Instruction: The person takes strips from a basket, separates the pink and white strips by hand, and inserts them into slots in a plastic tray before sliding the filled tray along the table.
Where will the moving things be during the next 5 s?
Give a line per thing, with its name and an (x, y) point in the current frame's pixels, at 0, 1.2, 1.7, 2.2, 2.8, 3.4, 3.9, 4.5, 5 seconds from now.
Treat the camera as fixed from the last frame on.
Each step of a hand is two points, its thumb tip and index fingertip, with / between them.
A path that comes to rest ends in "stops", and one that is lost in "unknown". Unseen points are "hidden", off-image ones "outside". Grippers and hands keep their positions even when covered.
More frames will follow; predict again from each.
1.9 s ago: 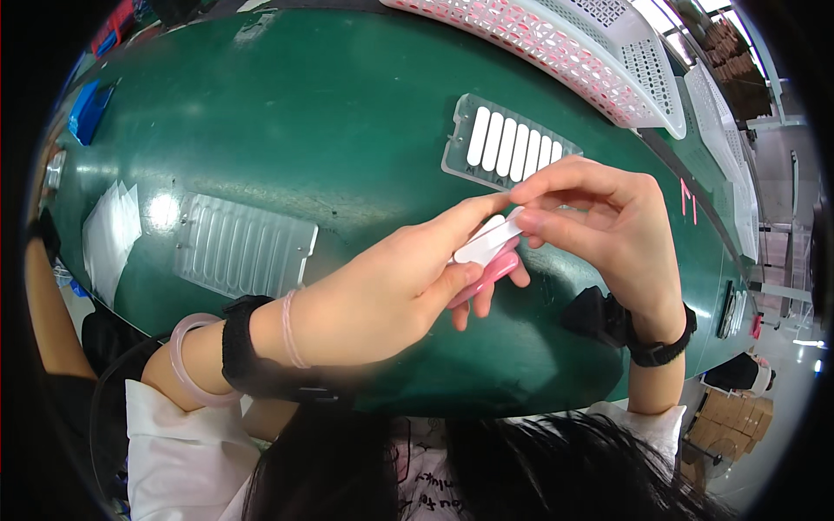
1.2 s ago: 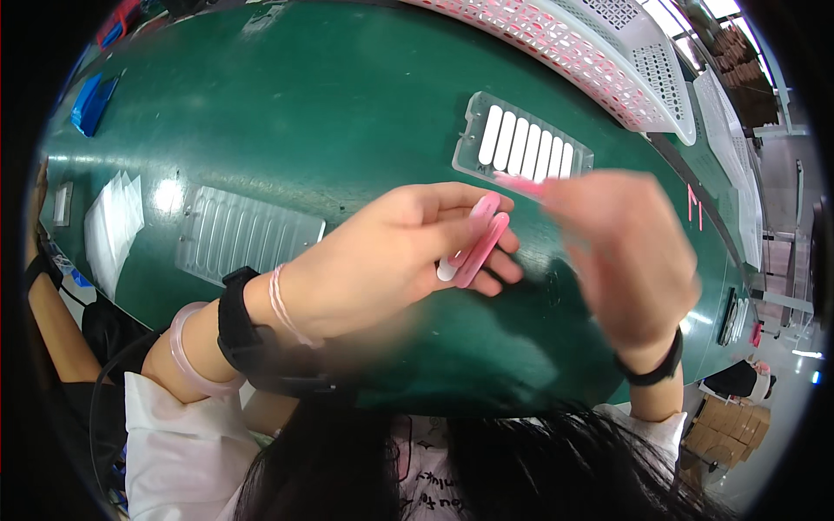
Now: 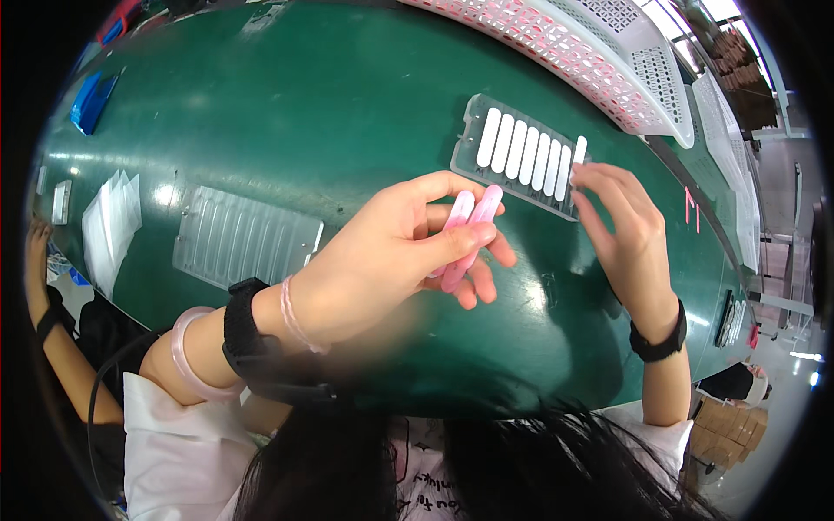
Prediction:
clear slotted plastic tray: (521, 155) (170, 48) (188, 46) (188, 46) (188, 46) (188, 46) (188, 46) (188, 46) hidden
clear slotted plastic tray: (248, 241) (248, 241) (321, 155) (536, 196) stops
bunch of pink and white strips: (469, 232) (490, 299) (496, 336) (486, 251) (420, 178) (449, 196) (460, 194) (452, 188) (486, 226)
pink and white strip: hidden hidden hidden (521, 253) (506, 168) (505, 182) stops
pink and white strip: hidden hidden hidden hidden hidden (546, 176) (518, 188) stops
pink and white strip: hidden hidden hidden hidden hidden hidden hidden (547, 153) (531, 192)
left hand: (493, 223)/(503, 211) (498, 320)/(510, 310) (502, 364)/(521, 339) (510, 272)/(514, 253) (432, 158)/(456, 146) (472, 192)/(484, 187) (474, 190)/(485, 188) (478, 188)/(482, 181) (498, 221)/(513, 221)
right hand: (587, 202)/(587, 182) (217, 81)/outside (360, 190)/(321, 78) (552, 267)/(547, 217) (519, 249)/(512, 204) (562, 157)/(554, 153) (536, 213)/(528, 124) (583, 152)/(580, 139) (540, 225)/(532, 190)

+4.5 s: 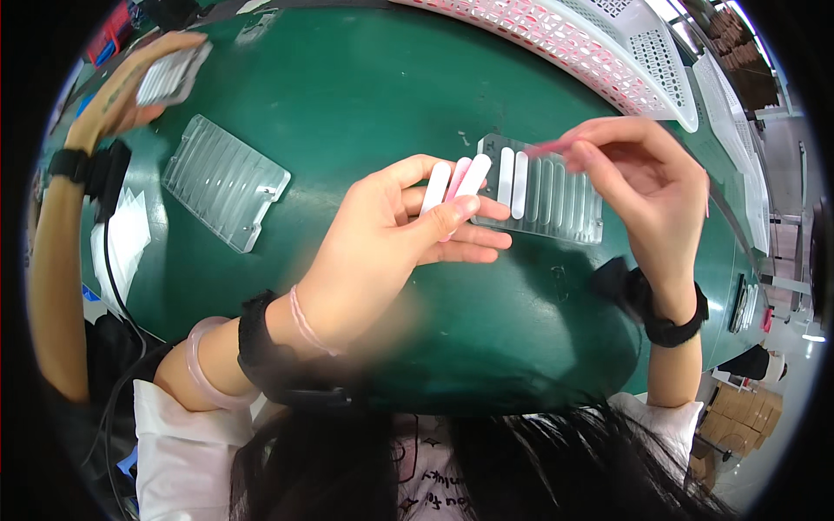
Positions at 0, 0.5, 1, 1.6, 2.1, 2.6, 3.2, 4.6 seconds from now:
bunch of pink and white strips: (455, 189) (490, 226) (505, 233) (474, 217) (513, 253) (507, 235) hidden hidden
pink and white strip: (550, 147) (529, 186) stops
pink and white strip: hidden (504, 233) (541, 240) (547, 170) (538, 193) stops
pink and white strip: hidden hidden hidden hidden (518, 259) (559, 170) (550, 191) (550, 191)
pink and white strip: hidden hidden hidden hidden hidden hidden (580, 195) (559, 194)
left hand: (480, 188)/(485, 179) (502, 222)/(518, 219) (517, 242)/(531, 223) (488, 204)/(515, 191) (514, 250)/(538, 247) (515, 235)/(527, 237) (509, 251)/(516, 259) (498, 1)/outside
right hand: (586, 145)/(582, 131) (545, 223)/(535, 187) (556, 246)/(547, 199) (573, 239)/(550, 198) (547, 254)/(540, 218) (565, 168)/(571, 150) (614, 195)/(619, 186) (530, 271)/(544, 231)

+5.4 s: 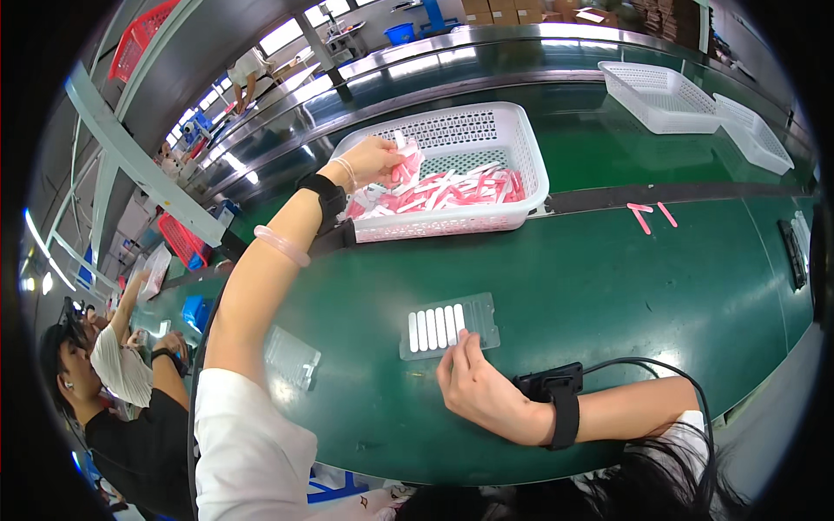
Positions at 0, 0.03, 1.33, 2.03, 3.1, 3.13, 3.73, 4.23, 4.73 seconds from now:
bunch of pink and white strips: (404, 160) (404, 158) (408, 355) (408, 368) (390, 355) stops
pink and white strip: hidden hidden hidden (446, 364) (461, 319) stops
pink and white strip: hidden hidden hidden hidden hidden hidden (404, 354) (436, 312) (453, 314)
left hand: (403, 158)/(402, 166) (402, 156)/(403, 163) (400, 363)/(424, 340) (406, 378)/(416, 371) (390, 354)/(408, 345) (387, 356)/(405, 347) (392, 363)/(406, 348) (385, 353)/(406, 340) (390, 355)/(406, 349)
right hand: (467, 378)/(460, 349) (467, 377)/(460, 349) (426, 356)/(409, 291) (419, 362)/(416, 344) (422, 369)/(404, 351) (424, 358)/(409, 338) (411, 356)/(412, 343) (445, 297)/(440, 294) (517, 352)/(484, 337)

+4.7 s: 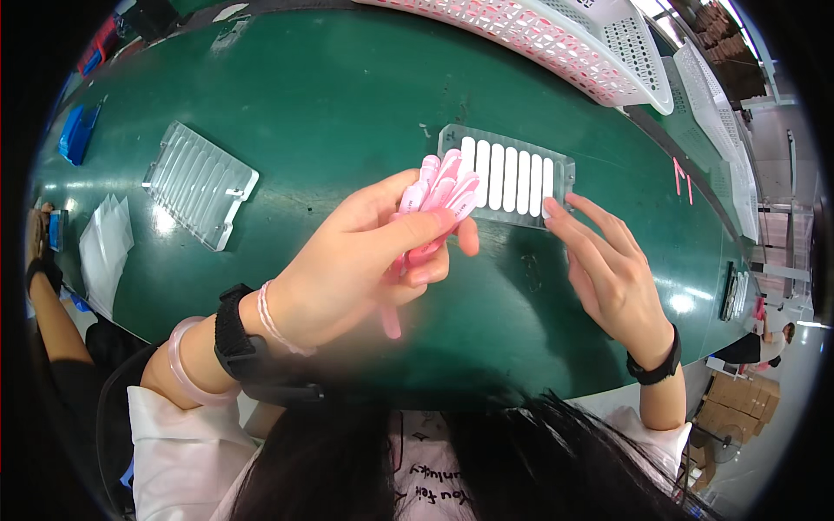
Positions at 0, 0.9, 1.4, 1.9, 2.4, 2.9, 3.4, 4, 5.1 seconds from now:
clear slotted plastic tray: (506, 178) (506, 178) (367, 86) (134, 82) (141, 68) hidden hidden hidden hidden
clear slotted plastic tray: (199, 185) (199, 185) (199, 185) (199, 185) (301, 140) (503, 185) stops
bunch of pink and white strips: (437, 199) (449, 223) (479, 279) (479, 312) (476, 278) (486, 231) (455, 222) (423, 164) (396, 171)
pink and white strip: hidden hidden hidden hidden hidden (519, 239) (498, 216) (498, 138) (477, 148)
left hand: (451, 211)/(469, 203) (479, 240)/(488, 226) (487, 302)/(491, 315) (493, 333)/(479, 335) (481, 290)/(483, 289) (487, 250)/(498, 232) (486, 221)/(498, 208) (441, 164)/(455, 142) (408, 169)/(430, 170)
right hand: (580, 252)/(564, 222) (576, 249)/(576, 205) (448, 130)/(437, 15) (176, 114)/(173, 43) (369, 165)/(324, 59) (544, 238)/(546, 169) (524, 206)/(521, 137) (549, 135)/(542, 124) (478, 147)/(484, 121)

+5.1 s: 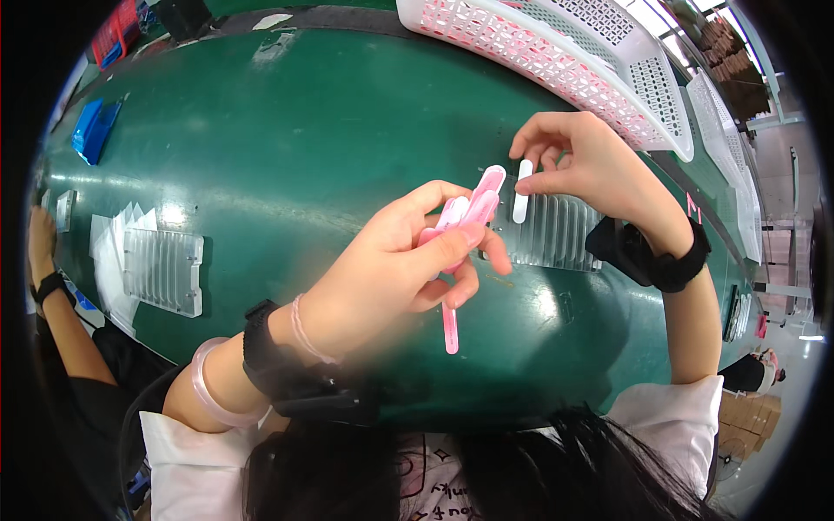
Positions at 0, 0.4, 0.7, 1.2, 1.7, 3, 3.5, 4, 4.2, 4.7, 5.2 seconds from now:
bunch of pink and white strips: (465, 216) (468, 221) (485, 223) (471, 215) (471, 222) (477, 234) (469, 238) (474, 243) (463, 243) (470, 244) (483, 254)
pink and white strip: (523, 190) (516, 219) stops
pink and white strip: hidden hidden (511, 219) (552, 211) (539, 191) (529, 221) stops
pink and white strip: hidden hidden hidden hidden hidden (505, 234) (567, 184) (557, 213) (553, 226) stops
pink and white strip: hidden hidden hidden hidden hidden hidden hidden (512, 242) (584, 215) (562, 226) (563, 228)
pink and white strip: hidden hidden hidden hidden hidden hidden hidden hidden (489, 238) (489, 238) (504, 254)
left hand: (482, 218)/(494, 216) (499, 228)/(502, 213) (496, 227)/(506, 215) (479, 216)/(496, 195) (480, 226)/(494, 206) (488, 236)/(492, 224) (488, 245)/(487, 234) (503, 247)/(501, 240) (496, 239)/(501, 234) (486, 225)/(500, 241) (498, 241)/(507, 256)
right hand: (525, 190)/(529, 164) (522, 218)/(526, 163) (525, 216)/(524, 200) (567, 184)/(564, 182) (543, 187)/(542, 179) (541, 252)/(537, 212) (569, 187)/(567, 175) (530, 246)/(515, 208) (596, 192)/(587, 180) (564, 220)/(580, 188) (564, 254)/(571, 192)

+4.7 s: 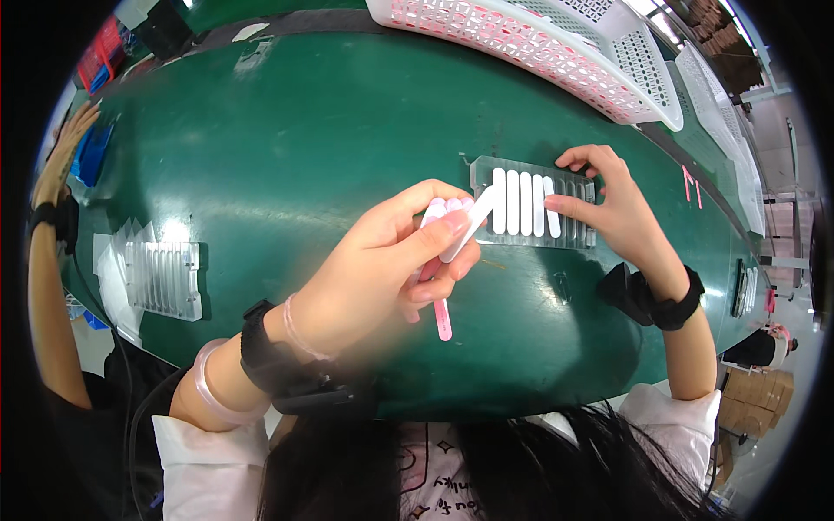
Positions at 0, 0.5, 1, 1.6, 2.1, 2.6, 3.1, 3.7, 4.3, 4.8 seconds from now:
clear slotted plastic tray: (533, 203) (533, 203) (533, 203) (533, 203) (533, 203) (533, 203) (533, 203) (533, 203) (503, 184) (191, 113)
bunch of pink and white strips: (450, 228) (462, 237) (474, 260) (453, 244) (453, 244) (442, 240) (460, 247) (435, 247) (444, 251) (481, 279)
pink and white strip: (470, 221) (486, 236) (519, 251) (544, 198) (557, 203) (558, 209) (558, 209) (558, 209) (558, 209) hidden
pink and white strip: hidden hidden hidden hidden (477, 232) (550, 190) (569, 209) (569, 209) (569, 209) hidden
pink and white strip: hidden hidden hidden hidden hidden hidden (476, 246) (584, 193) (556, 191) hidden
left hand: (462, 208)/(481, 223) (474, 222)/(488, 237) (488, 261)/(511, 263) (479, 236)/(499, 243) (479, 239)/(488, 228) (476, 240)/(479, 228) (475, 238)/(491, 238) (458, 214)/(481, 230) (473, 231)/(493, 258) (503, 272)/(514, 303)
right hand: (552, 201)/(567, 168) (550, 232)/(553, 170) (540, 261)/(528, 232) (584, 189)/(582, 176) (565, 262)/(565, 229) (580, 206)/(582, 191) (571, 259)/(579, 228) (603, 225)/(602, 216) (565, 232)/(568, 119) (236, 129)/(227, 38)

